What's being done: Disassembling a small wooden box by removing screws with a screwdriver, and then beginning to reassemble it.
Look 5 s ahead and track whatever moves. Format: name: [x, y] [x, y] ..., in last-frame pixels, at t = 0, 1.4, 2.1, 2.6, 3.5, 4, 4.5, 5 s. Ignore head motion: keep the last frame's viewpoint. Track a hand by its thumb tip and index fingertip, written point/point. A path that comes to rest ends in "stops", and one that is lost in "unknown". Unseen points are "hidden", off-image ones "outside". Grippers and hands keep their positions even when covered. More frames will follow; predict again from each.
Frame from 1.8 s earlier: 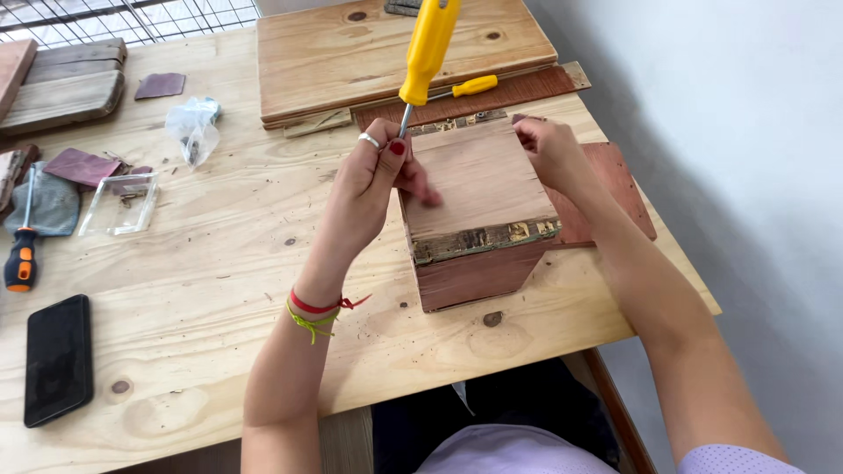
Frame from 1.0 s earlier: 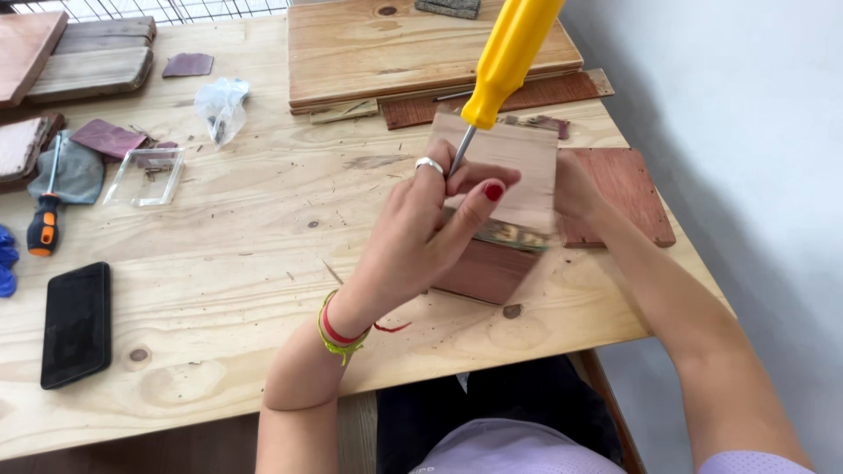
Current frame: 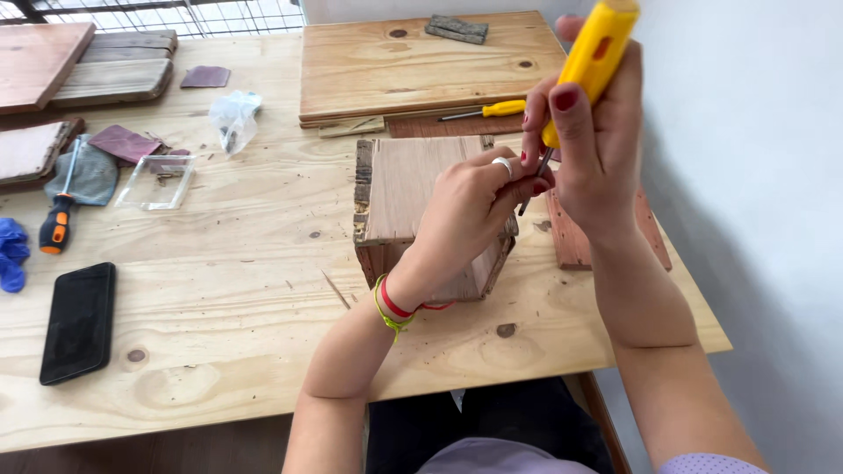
large yellow screwdriver: [569, 103] [546, 107] [573, 107] [578, 52] [542, 95] [541, 154] [526, 133] [557, 109]
left hand: [541, 180]/[538, 185] [522, 168]/[534, 175] [535, 172]/[522, 179] [523, 170]/[541, 176] [520, 170]/[520, 172] [532, 177]/[509, 187] [529, 175]/[504, 180] [538, 173]/[504, 184]
right hand: [566, 88]/[563, 43] [562, 90]/[543, 46] [642, 46]/[606, 15] [607, 16]/[575, 73] outside/[564, 26] [545, 41]/[568, 73] [528, 27]/[545, 79] outside/[585, 35]

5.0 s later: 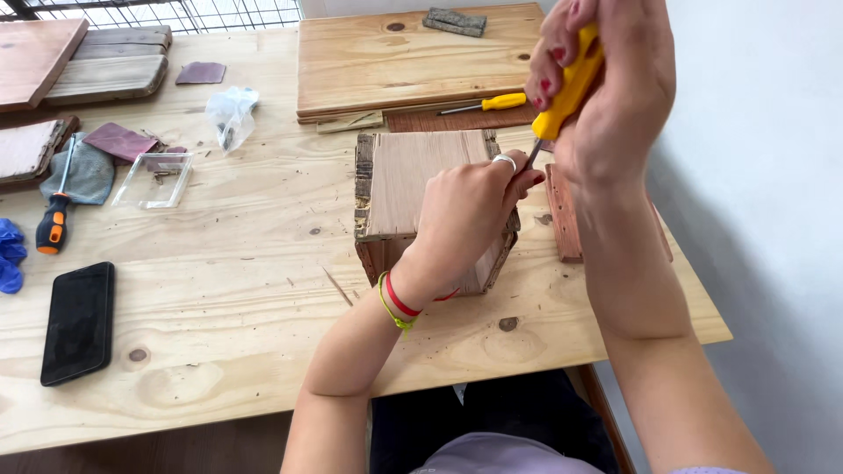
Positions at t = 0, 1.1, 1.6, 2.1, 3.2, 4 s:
large yellow screwdriver: [556, 112] [551, 108] [529, 98] [550, 117] [549, 109] [561, 107]
left hand: [538, 175]/[503, 187] [519, 173]/[528, 167] [523, 154]/[521, 156] [528, 167]/[526, 155] [510, 176]/[530, 175] [533, 172]/[540, 163]
right hand: outside/[585, 39] outside/[571, 37] [535, 10]/[530, 40] [596, 8]/[590, 58] [599, 3]/[566, 24] [585, 43]/[586, 48]

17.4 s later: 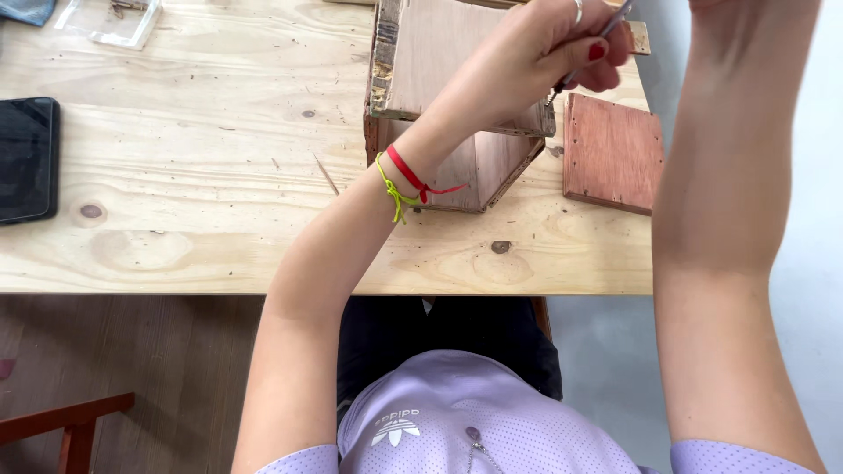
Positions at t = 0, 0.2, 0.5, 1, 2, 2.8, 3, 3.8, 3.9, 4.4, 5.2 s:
large yellow screwdriver: [614, 21] [599, 10] outside outside [726, 61] [666, 162] [722, 165] [719, 201] [715, 193] [650, 217] [617, 184]
small wooden box: [454, 125] [454, 125] [454, 125] [454, 125] [454, 125] [454, 125] [454, 125] [450, 135] [434, 136] [436, 82] [524, 101]
light plywood panel with rough edges: [454, 59] [454, 59] [454, 59] [454, 59] [454, 59] outside [817, 50] [661, 158] [661, 156] [639, 160] [639, 160]
left hand: [589, 49]/[608, 67] [607, 40]/[595, 34] [566, 13]/[550, 33] [534, 28]/[530, 37] [600, 110]/[607, 106] [528, 37]/outside [657, 141]/[676, 84] [528, 205]/[491, 127] [521, 209]/[481, 131] [485, 141]/[461, 157] outside/[512, 17]

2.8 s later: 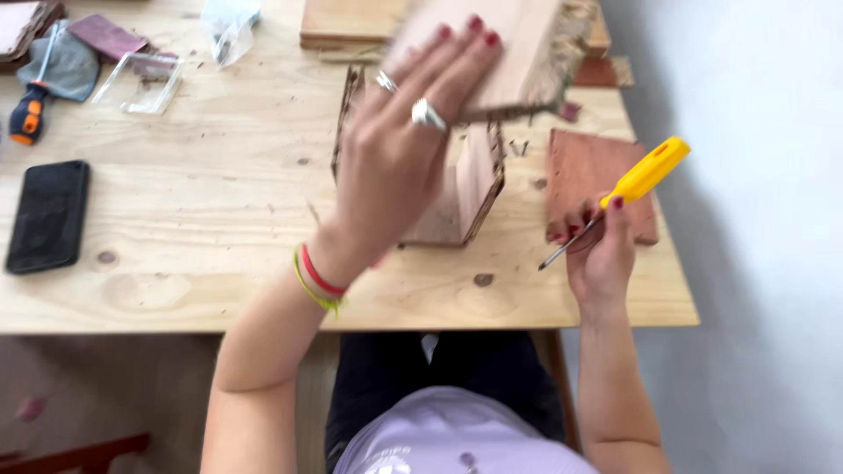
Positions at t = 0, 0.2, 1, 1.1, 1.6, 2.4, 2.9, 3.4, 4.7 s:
large yellow screwdriver: [624, 192] [677, 194] [701, 227] [695, 219] [630, 245] [586, 215] [614, 184] [611, 63] [577, 65]
small wooden box: [428, 184] [428, 184] [419, 177] [411, 177] [405, 131] [485, 143] [477, 150] [473, 167] [473, 167]
light plywood panel with rough edges: [487, 50] [685, 96] [630, 188] [628, 187] [601, 192] stops
left hand: [449, 96]/[488, 53] [573, 177]/[581, 128] [501, 238]/[457, 167] [500, 241]/[457, 171] [453, 180]/[433, 196] [412, 49]/[468, 72] [438, 101]/[439, 102] [547, 152]/[559, 144] [597, 19]/outside
right hand: [617, 201]/[594, 220] [634, 217]/[636, 218] [652, 223]/[680, 247] [649, 223]/[673, 246] [604, 245]/[599, 259] [529, 224]/[567, 229] [613, 188]/[587, 197] [615, 64]/[592, 73] [577, 81]/[541, 100]

